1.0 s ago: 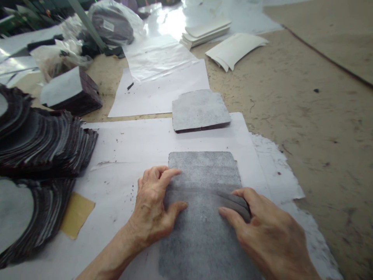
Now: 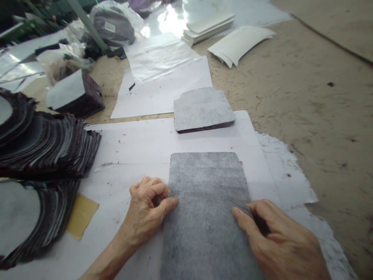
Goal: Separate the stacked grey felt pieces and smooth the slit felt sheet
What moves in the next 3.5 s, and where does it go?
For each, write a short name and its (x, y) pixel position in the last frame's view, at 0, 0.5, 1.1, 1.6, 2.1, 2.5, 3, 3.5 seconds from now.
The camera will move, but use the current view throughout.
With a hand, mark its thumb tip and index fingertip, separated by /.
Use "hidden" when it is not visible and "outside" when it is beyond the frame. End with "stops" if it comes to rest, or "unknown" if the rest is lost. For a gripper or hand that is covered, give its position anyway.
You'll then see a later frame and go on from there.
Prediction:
left hand: (174, 196)/(163, 207) (173, 198)/(167, 206) (172, 198)/(168, 198) (171, 202)/(178, 193) (176, 204)/(180, 203) (173, 202)/(169, 212) (175, 203)/(170, 214) (172, 206)/(163, 197)
right hand: (240, 207)/(246, 221) (242, 207)/(249, 225) (242, 207)/(250, 206) (236, 218)/(241, 217) (249, 226)/(248, 227) (245, 219)/(253, 233) (244, 218)/(254, 236) (249, 216)/(260, 215)

